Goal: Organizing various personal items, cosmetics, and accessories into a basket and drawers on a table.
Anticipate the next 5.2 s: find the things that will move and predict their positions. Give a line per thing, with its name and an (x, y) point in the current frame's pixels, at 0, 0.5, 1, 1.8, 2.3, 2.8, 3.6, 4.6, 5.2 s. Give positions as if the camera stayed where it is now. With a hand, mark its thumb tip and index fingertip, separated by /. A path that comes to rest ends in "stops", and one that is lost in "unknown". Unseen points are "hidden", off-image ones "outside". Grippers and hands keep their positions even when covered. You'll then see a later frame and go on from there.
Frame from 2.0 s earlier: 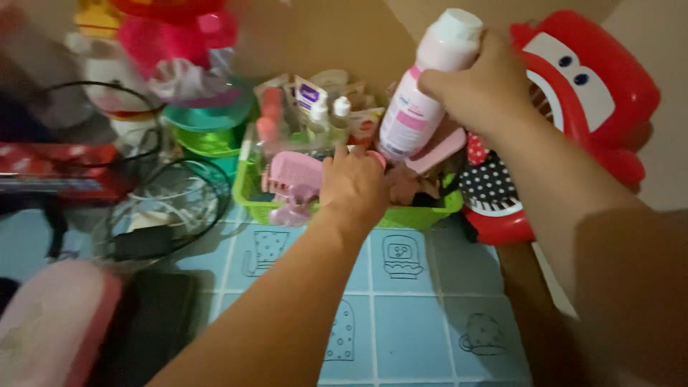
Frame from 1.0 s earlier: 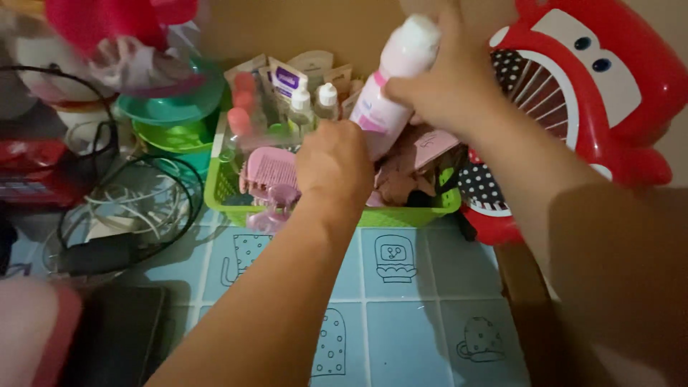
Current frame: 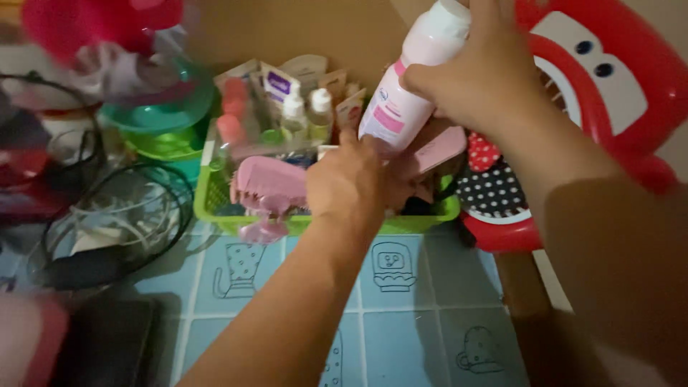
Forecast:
white and pink powder bottle: (414, 81) (372, 113) (358, 110) (352, 108) stops
small jar with pink lid: hidden hidden hidden (399, 125) (418, 54) (395, 54) (409, 120) (386, 133) (386, 153)
pink comb: (274, 181) (274, 181) (274, 181) (274, 181) (274, 181) (274, 181) (274, 181) (262, 131) (261, 142)
polka dot headband with red bow: (483, 153) (488, 93) (492, 95) (474, 139) (474, 139) (474, 139) (510, 74) (486, 75) (486, 75)
left hand: (372, 180)/(364, 153) (319, 139)/(314, 140) (329, 149)/(321, 125) (399, 151)/(387, 89) (455, 192)/(455, 135) (446, 190)/(427, 161) (389, 208)/(398, 188) (225, 118)/(214, 118) (219, 134)/(213, 140)
right hand: (409, 77)/(445, 1) (368, 114)/(385, 44) (359, 118)/(350, 55) (406, 71)/(401, 96) (427, 29)/(433, 14) (392, 55)/(397, 37) (434, 100)/(439, 94) (382, 136)/(402, 148) (408, 148)/(393, 136)

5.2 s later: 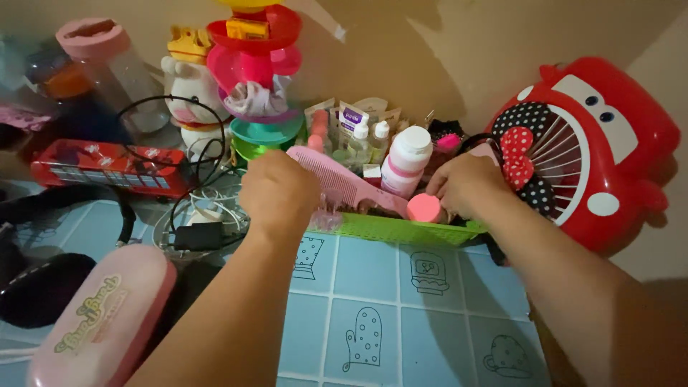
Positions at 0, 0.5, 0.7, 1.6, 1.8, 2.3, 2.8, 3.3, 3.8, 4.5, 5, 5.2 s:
pink comb: (342, 182) (336, 178) (334, 175) (354, 193) (345, 198) stops
pink oval pencil case: (104, 316) (104, 316) (104, 316) (104, 316) (104, 316) (104, 301) (325, 271) (439, 281) (427, 292) (420, 289) (412, 260) (423, 266)
left hand: (296, 171)/(288, 175) (299, 156)/(294, 152) (306, 169)/(298, 161) (339, 214)/(322, 178) (299, 212)/(273, 181) (132, 295)/(78, 283) (315, 301)/(306, 216) (389, 319)/(384, 284) (345, 318)/(338, 296) (420, 308)/(396, 303) (352, 282)/(337, 261) (335, 270)/(330, 233)
right hand: (445, 207)/(432, 195) (418, 210)/(421, 191) (428, 206)/(420, 189) (438, 196)/(438, 203) (427, 200)/(439, 198) (250, 251)/(256, 245) (337, 304)/(332, 206) (451, 310)/(446, 249) (405, 304)/(451, 248) (412, 257)/(430, 271) (429, 262)/(417, 234) (414, 284)/(419, 241)

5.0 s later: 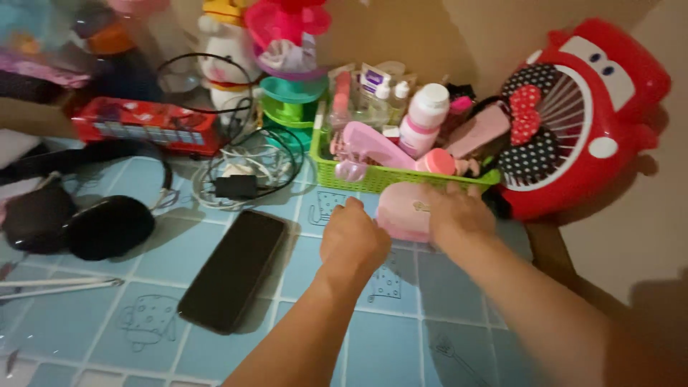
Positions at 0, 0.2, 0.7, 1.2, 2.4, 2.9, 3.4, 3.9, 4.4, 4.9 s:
pink oval pencil case: (425, 213) (435, 217) (437, 129) (377, 132) stops
black smartphone: (233, 271) (233, 271) (233, 271) (233, 271) (228, 253) (175, 243) (108, 289) stops
white stick with ball tip: (59, 290) (59, 290) (59, 290) (59, 290) (59, 290) (59, 290) (59, 290) (105, 270) (95, 279) (135, 263)
white stylus pen: (52, 282) (52, 282) (52, 282) (52, 282) (52, 282) (52, 282) (52, 282) (43, 280) outside outside
left hand: (375, 228)/(359, 214) (361, 215)/(355, 185) (377, 172)/(373, 163) (349, 145)/(327, 110) (262, 269)/(199, 240) (225, 274)/(186, 249) (78, 340)/(70, 329) (101, 326)/(111, 306) (111, 320)/(116, 309) (111, 344)/(127, 311)
right hand: (441, 211)/(428, 190) (428, 231)/(431, 195) (418, 168)/(438, 94) (372, 164)/(368, 92) (277, 260)/(292, 241) (237, 259)/(250, 232) (107, 303)/(88, 298) (135, 286)/(141, 273) (130, 291)/(132, 274) (159, 269)/(162, 259)

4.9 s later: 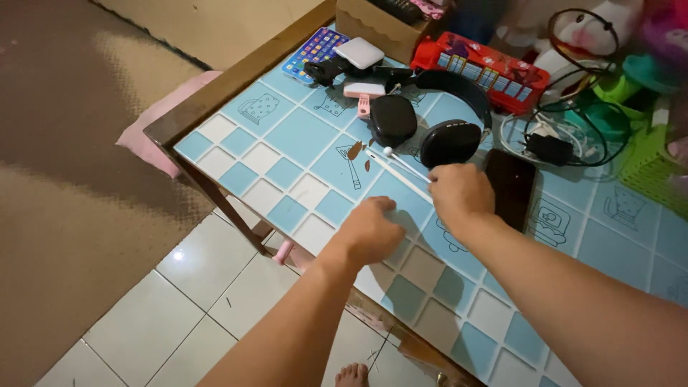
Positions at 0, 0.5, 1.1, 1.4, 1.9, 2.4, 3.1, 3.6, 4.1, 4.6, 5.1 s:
white stick with ball tip: (412, 170) (368, 126) (133, 162) (10, 154) outside outside outside outside outside outside outside
left hand: (392, 230)/(388, 206) (368, 183)/(368, 175) (105, 197)/(124, 189) outside outside outside outside outside outside outside outside
right hand: (429, 185)/(428, 177) (387, 149)/(391, 149) (147, 186)/(144, 203) outside outside outside outside outside outside outside outside

